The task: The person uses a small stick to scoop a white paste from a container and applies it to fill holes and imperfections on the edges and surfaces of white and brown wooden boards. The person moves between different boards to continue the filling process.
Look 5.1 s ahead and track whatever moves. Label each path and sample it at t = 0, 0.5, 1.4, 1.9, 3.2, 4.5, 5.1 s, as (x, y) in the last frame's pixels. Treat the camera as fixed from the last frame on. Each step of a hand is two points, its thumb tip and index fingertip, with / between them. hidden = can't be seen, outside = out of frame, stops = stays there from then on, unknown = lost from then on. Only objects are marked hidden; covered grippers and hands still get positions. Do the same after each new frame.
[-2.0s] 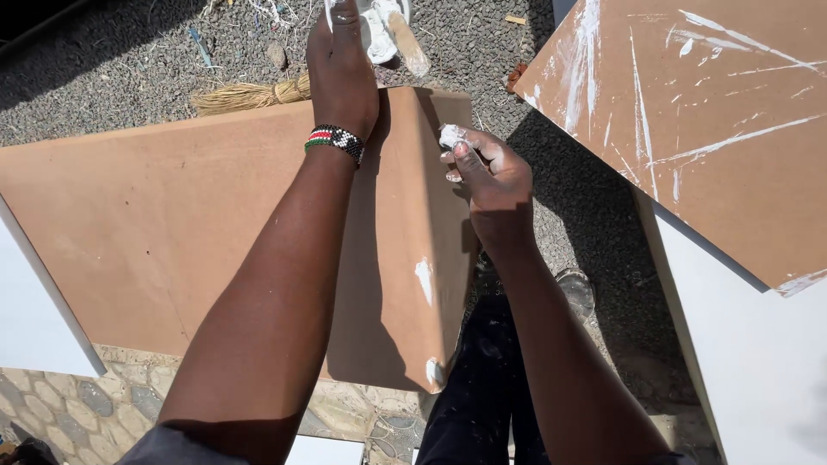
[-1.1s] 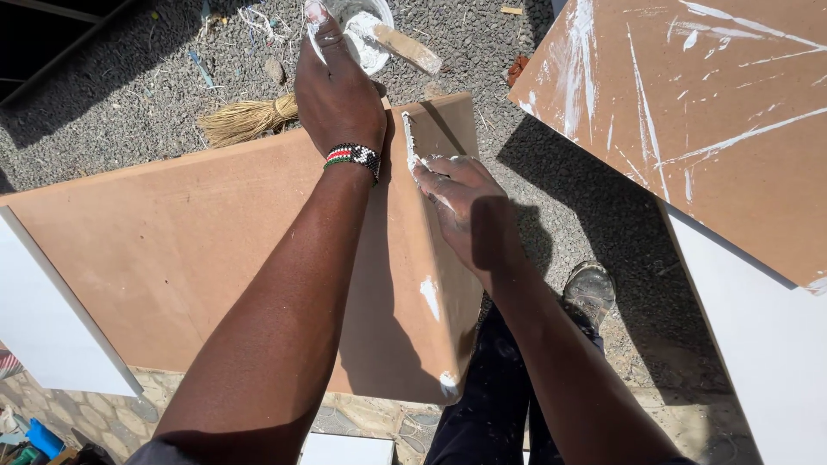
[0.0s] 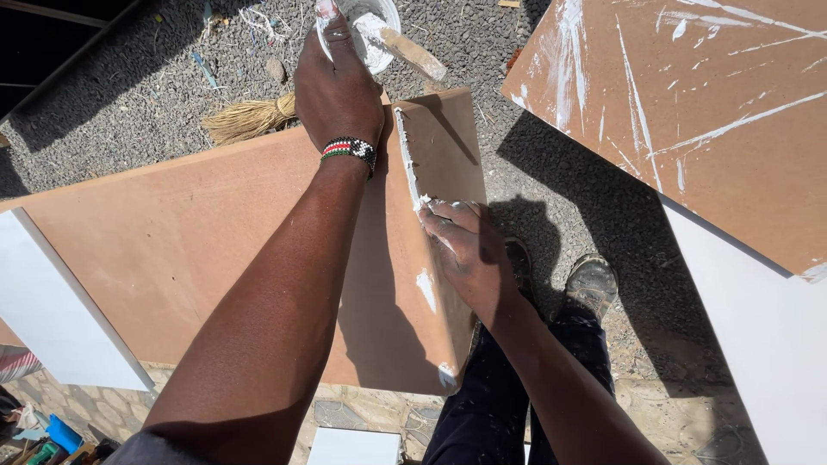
small white plastic cup of paste: (367, 32) (337, 71) (385, 116) (360, 164) (355, 277) (476, 295) (512, 308)
small flat wooden stick: (412, 53) (377, 107) (415, 167) (379, 228) (387, 322) (488, 323) (544, 344)
left hand: (325, 20)/(347, 45) (290, 69)/(331, 49) (342, 112)/(368, 122) (312, 174)/(341, 132) (309, 288)/(354, 229) (428, 292)/(458, 252) (476, 296)/(504, 287)
right hand: (448, 232)/(421, 215) (455, 229)/(455, 216) (446, 284)/(440, 269) (431, 237)/(432, 224) (453, 292)/(439, 274) (483, 347)/(477, 326) (533, 373)/(548, 358)

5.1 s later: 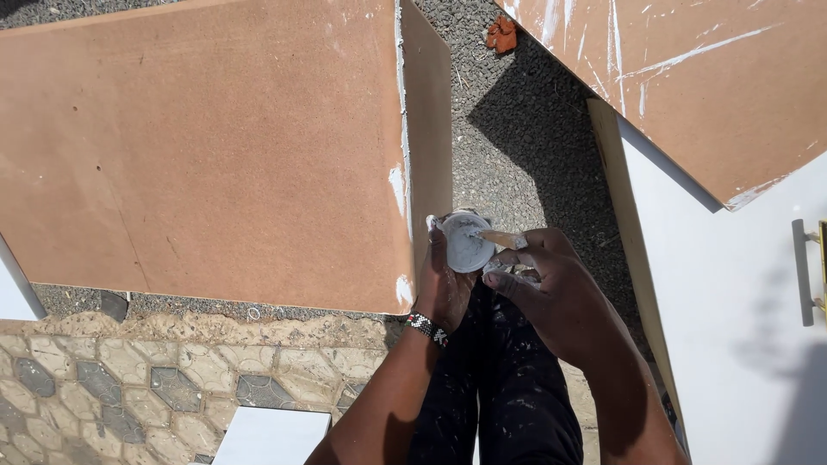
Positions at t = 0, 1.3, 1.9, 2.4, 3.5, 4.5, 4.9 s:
small white plastic cup of paste: (464, 242) (469, 226) (460, 249) (453, 267) (446, 277) (496, 272) (489, 243)
small flat wooden stick: (499, 239) (470, 202) (468, 232) (466, 254) (467, 266) (533, 269) (508, 230)
left hand: (431, 226)/(458, 223) (431, 227)/(421, 209) (415, 282)/(403, 258) (423, 282)/(415, 263) (431, 281)/(430, 282) (489, 260)/(487, 254) (469, 229)/(480, 227)
right hand: (486, 261)/(499, 260) (418, 227)/(405, 212) (423, 254)/(419, 232) (408, 288)/(405, 261) (425, 321)/(410, 301) (499, 273)/(494, 263) (518, 258)/(528, 260)

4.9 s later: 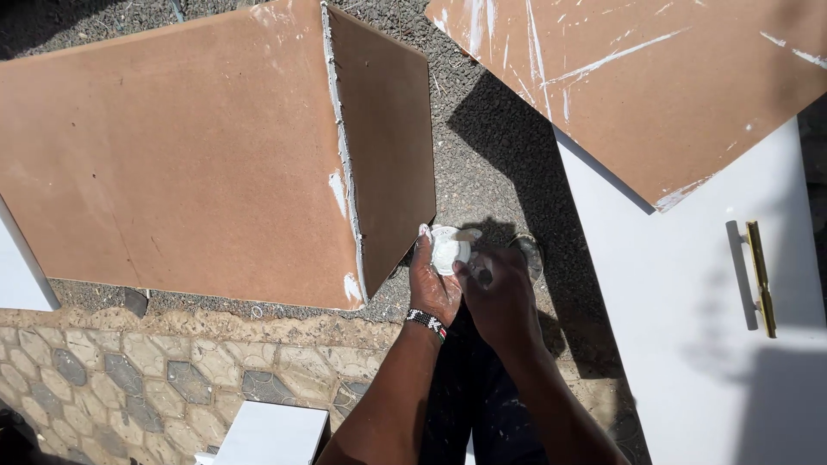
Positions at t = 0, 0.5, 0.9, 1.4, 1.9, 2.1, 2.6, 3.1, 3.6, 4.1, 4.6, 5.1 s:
small white plastic cup of paste: (448, 249) (426, 185) (427, 139) (433, 141) (431, 138) (428, 134) (433, 133) (439, 127) (427, 61) outside outside outside
small flat wooden stick: (467, 236) (413, 162) (406, 116) (412, 113) (419, 114) (417, 110) (419, 113) (423, 106) (418, 29) outside outside outside
left hand: (427, 235)/(441, 233) (400, 170)/(435, 164) (401, 135)/(439, 129) (411, 127)/(436, 136) (413, 123)/(436, 132) (411, 123)/(436, 132) (418, 122)/(438, 127) (416, 124)/(445, 120) (399, 64)/(442, 64) outside outside outside
right hand: (459, 263)/(475, 266) (450, 115)/(456, 115) (435, 54)/(455, 65) (437, 71)/(442, 72) (423, 91)/(421, 89) (420, 88)/(419, 86) (422, 61)/(424, 70) (373, 75)/(371, 65) (373, 24)/(372, 24) outside (317, 34)/(321, 23) outside

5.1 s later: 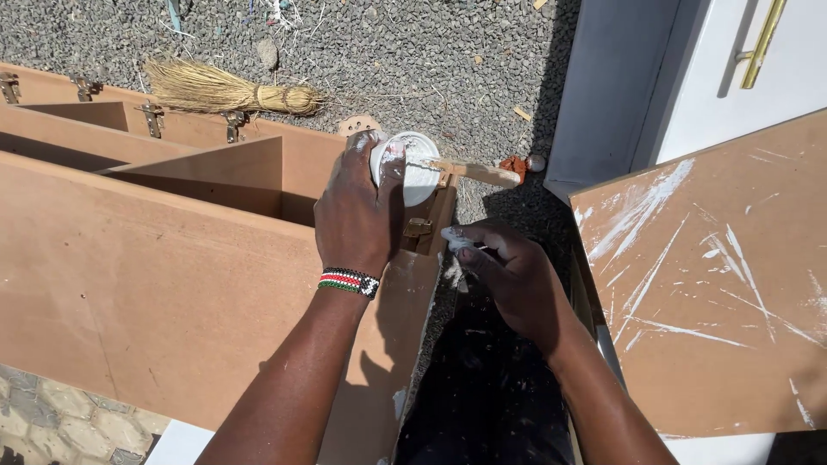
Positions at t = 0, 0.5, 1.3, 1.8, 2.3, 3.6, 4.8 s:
small white plastic cup of paste: (407, 169) (416, 170) (399, 181) (400, 178) (413, 172) (207, 428) (148, 394)
small flat wooden stick: (476, 173) (483, 173) (454, 185) (453, 181) (473, 173) hidden (147, 383)
left hand: (395, 153)/(372, 138) (413, 150)/(384, 146) (381, 163)/(371, 157) (388, 152)/(364, 156) (397, 165)/(376, 145) (191, 455)/(209, 418) (120, 406)/(153, 377)
right hand: (461, 249)/(454, 235) (442, 255)/(436, 253) (457, 275)/(452, 268) (465, 263)/(462, 250) (450, 284)/(449, 268) (233, 430)/(235, 415) (134, 402)/(142, 391)

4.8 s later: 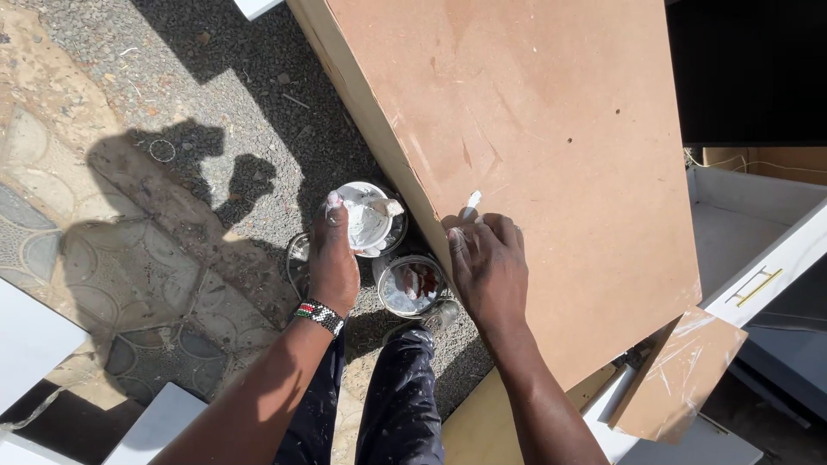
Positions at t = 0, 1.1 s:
small white plastic cup of paste: (360, 217) (392, 189)
small flat wooden stick: (385, 208) (400, 169)
left hand: (332, 205)/(343, 196) (381, 170)/(385, 162)
right hand: (458, 235)/(462, 229) (516, 245)/(500, 246)

